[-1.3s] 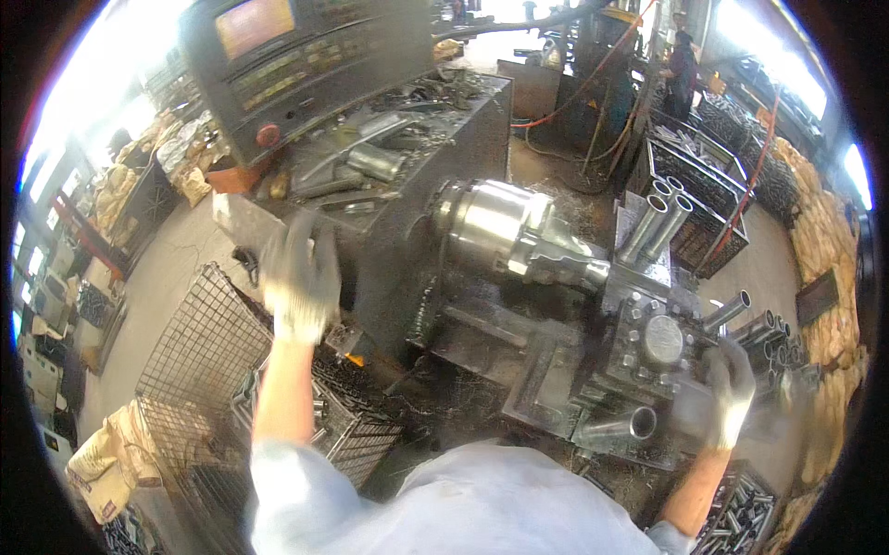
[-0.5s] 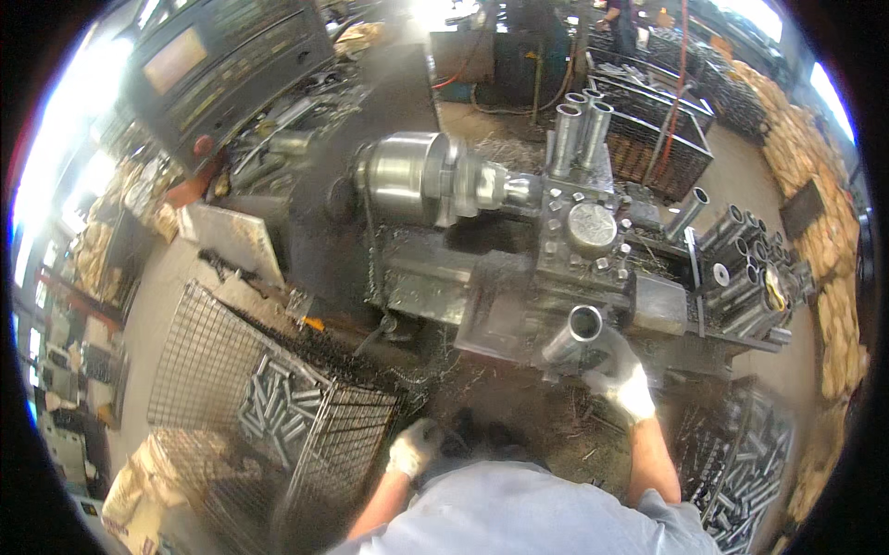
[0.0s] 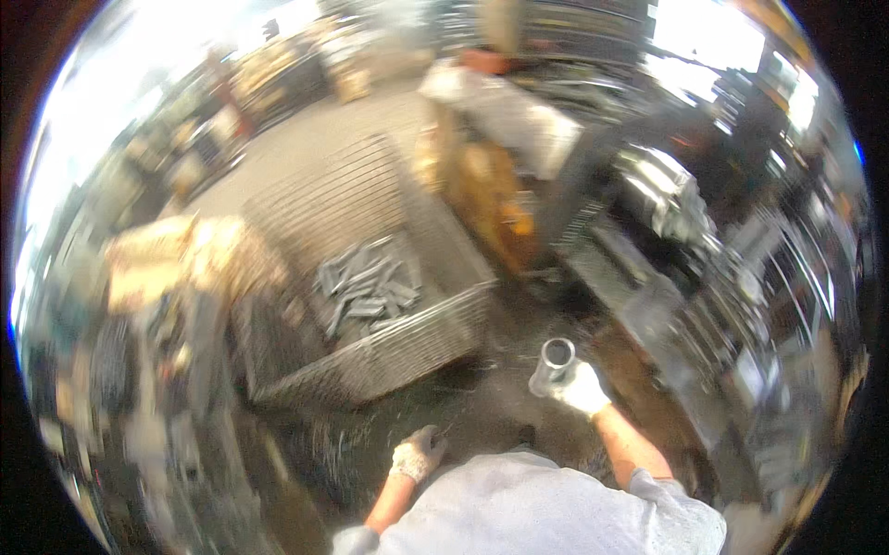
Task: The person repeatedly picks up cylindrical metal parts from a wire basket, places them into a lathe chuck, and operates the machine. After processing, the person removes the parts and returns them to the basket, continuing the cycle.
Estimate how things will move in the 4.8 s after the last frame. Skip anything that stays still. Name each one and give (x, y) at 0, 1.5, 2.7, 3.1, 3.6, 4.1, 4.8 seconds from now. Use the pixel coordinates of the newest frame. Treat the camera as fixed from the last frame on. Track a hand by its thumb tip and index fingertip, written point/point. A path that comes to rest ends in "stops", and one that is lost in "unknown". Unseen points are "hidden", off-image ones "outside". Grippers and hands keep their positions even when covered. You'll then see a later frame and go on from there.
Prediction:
steel tube: (553, 366) (189, 481) (189, 481) (189, 481) (189, 481) (189, 481) outside
steel tube: hidden (159, 527) (185, 530) (139, 509) (250, 524) (259, 353) hidden
metal half sleeve: hidden hidden hidden hidden hidden (269, 549) outside
left hand: (444, 440)/(434, 429) outside outside outside (255, 521)/(254, 514) (254, 554)/(250, 540) outside
right hand: (539, 381)/(549, 373) (144, 498)/(139, 499) (188, 521)/(191, 523) (137, 479)/(126, 476) (272, 521)/(265, 515) (269, 362)/(259, 338) (251, 528)/(236, 515)

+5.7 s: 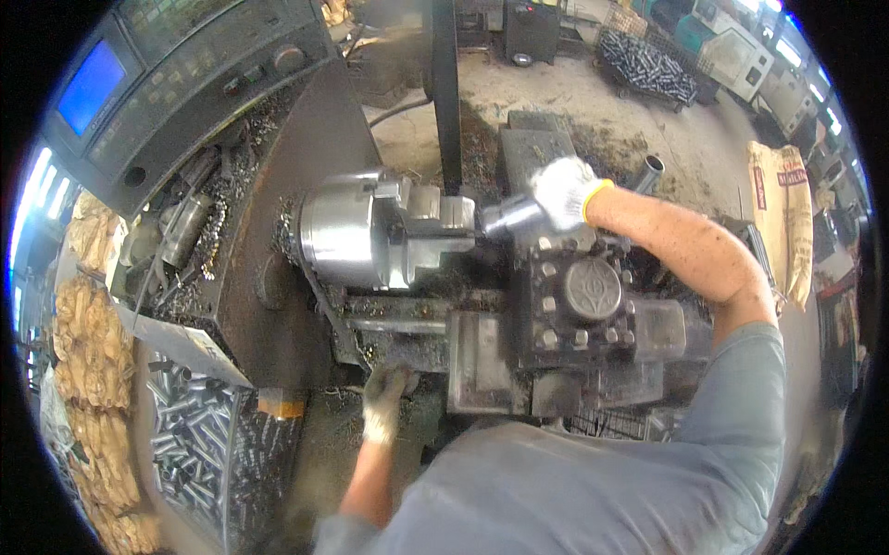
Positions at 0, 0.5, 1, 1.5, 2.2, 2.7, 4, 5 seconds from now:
steel tube: (511, 216) (492, 227) (488, 224) (488, 224) hidden hidden hidden hidden
left hand: (400, 373)/(400, 366) (271, 424)/(286, 415) (266, 417)/(253, 419) (269, 128)/(237, 82) outside outside (236, 527)/(238, 526) outside
right hand: (553, 219)/(545, 195) (524, 248)/(532, 232) (548, 243)/(542, 200) (492, 422)/(485, 397) (381, 512)/(374, 503) outside (246, 481)/(246, 476) (230, 485)/(238, 481)

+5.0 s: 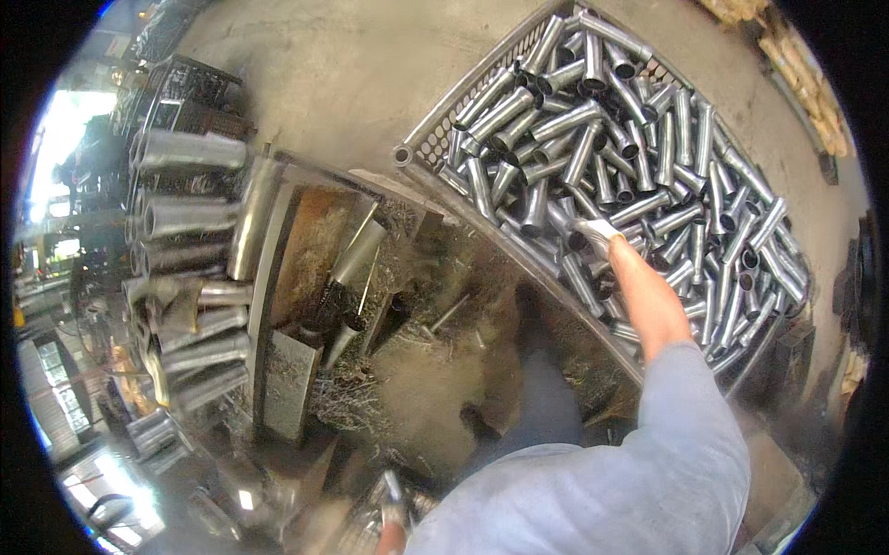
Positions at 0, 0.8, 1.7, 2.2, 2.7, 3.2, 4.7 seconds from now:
steel tube: (199, 490) (199, 490) (199, 490) (199, 490) (202, 479) (193, 533) (256, 535)
steel tube: (393, 493) (286, 544) (242, 504) (242, 515) stops
steel tube: (583, 233) (271, 539) (257, 526) (257, 526) (257, 526) (257, 526) (279, 545)
metal half sleeve: hidden hidden hidden hidden hidden (193, 508) (271, 520)
left hand: (413, 478)/(396, 477) (291, 534)/(285, 530) (255, 500)/(238, 492) (205, 512)/(190, 517) (207, 506)/(190, 507) (211, 517)/(196, 517) (267, 539)/(270, 523)
right hand: (569, 220)/(570, 227) (287, 551)/(269, 536) (193, 504)/(181, 493) (183, 412)/(183, 397) (208, 461)/(208, 450) (200, 520)/(181, 511) (299, 517)/(289, 505)

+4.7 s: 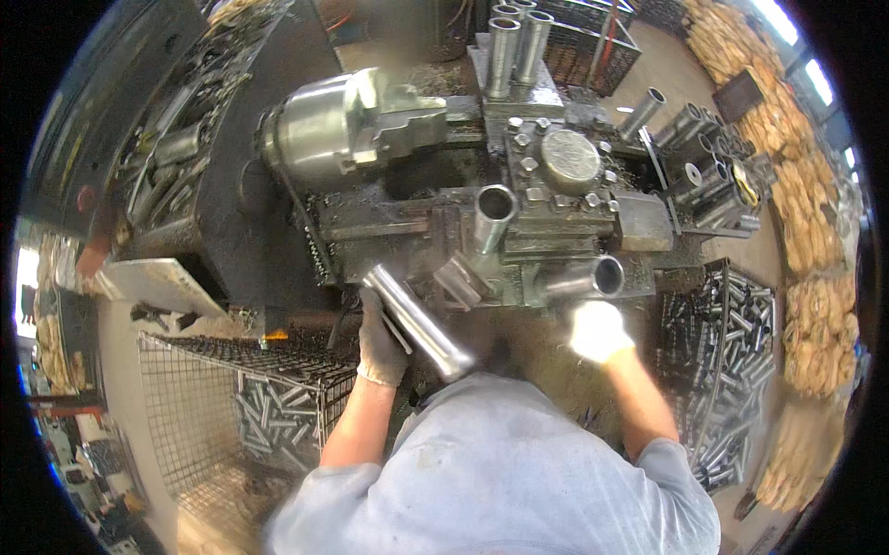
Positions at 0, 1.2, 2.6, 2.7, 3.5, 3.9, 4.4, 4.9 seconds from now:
steel tube: (583, 280) (583, 280) (583, 280) (583, 280) (501, 364) outside outside outside
steel tube: (417, 322) (467, 120) (461, 121) (461, 121) hidden hidden hidden hidden
left hand: (364, 289)/(396, 279) (337, 338)/(340, 333) (136, 146)/(111, 135) (136, 142)/(111, 133) (444, 469)/(427, 462) outside (616, 551)/(625, 540) outside
right hand: (538, 322)/(543, 298) (497, 139)/(487, 120) (653, 263)/(654, 245) (654, 273)/(655, 254) (494, 363)/(498, 347) outside outside outside

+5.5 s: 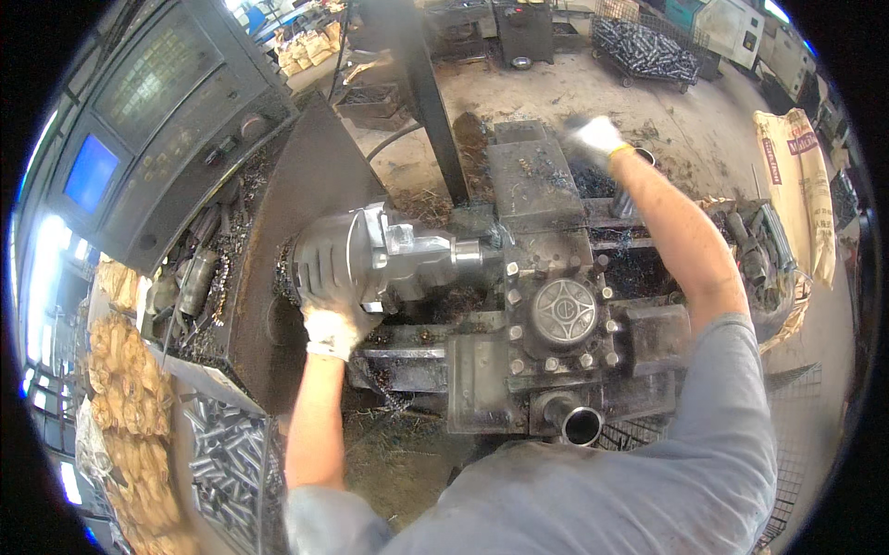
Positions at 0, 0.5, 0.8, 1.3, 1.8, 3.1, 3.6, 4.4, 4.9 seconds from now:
steel tube: (467, 254) (467, 254) (471, 251) (504, 217) (465, 401) hidden hidden hidden hidden
steel tube: (572, 420) (572, 420) (572, 420) (572, 420) (572, 420) (414, 438) (377, 362) (473, 244) (466, 247)
metal half sleeve: hidden hidden hidden hidden hidden (490, 381) (434, 361) hidden hidden
steel lathe chuck: (358, 258) (362, 265) (365, 265) (367, 266) (345, 271) stops
left hand: (373, 298)/(342, 241) (356, 253)/(334, 209) (358, 249)/(333, 209) (369, 242)/(346, 208) (484, 383)/(486, 368) (416, 387)/(439, 390) (372, 370)/(383, 332) (307, 451)/(318, 437) (299, 443)/(310, 440)
right hand: (554, 163)/(557, 158) (547, 171)/(554, 163) (492, 273)/(488, 260) (570, 211)/(567, 190) (479, 447)/(506, 401) (489, 398)/(504, 372) (430, 395)/(438, 327) (504, 267)/(510, 245) (542, 169)/(542, 164)

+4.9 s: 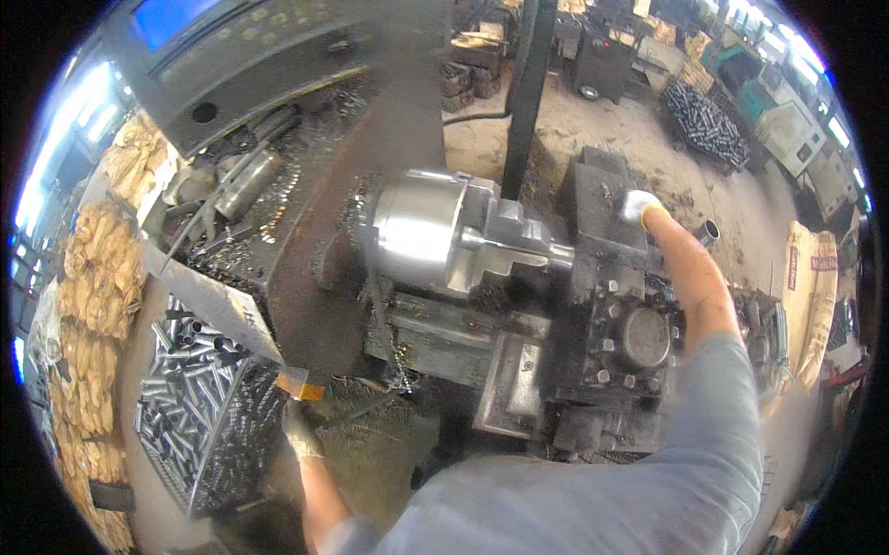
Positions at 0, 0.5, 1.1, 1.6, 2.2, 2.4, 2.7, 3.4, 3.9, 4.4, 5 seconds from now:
left hand: (287, 397)/(298, 397) (348, 155)/(322, 98) (427, 447)/(422, 443) outside outside outside outside outside outside outside unknown
right hand: (626, 211)/(625, 206) (602, 406)/(593, 358) (501, 479)/(488, 457) (389, 467)/(385, 456) (318, 486)/(316, 476) (302, 517)/(302, 510) outside outside unknown

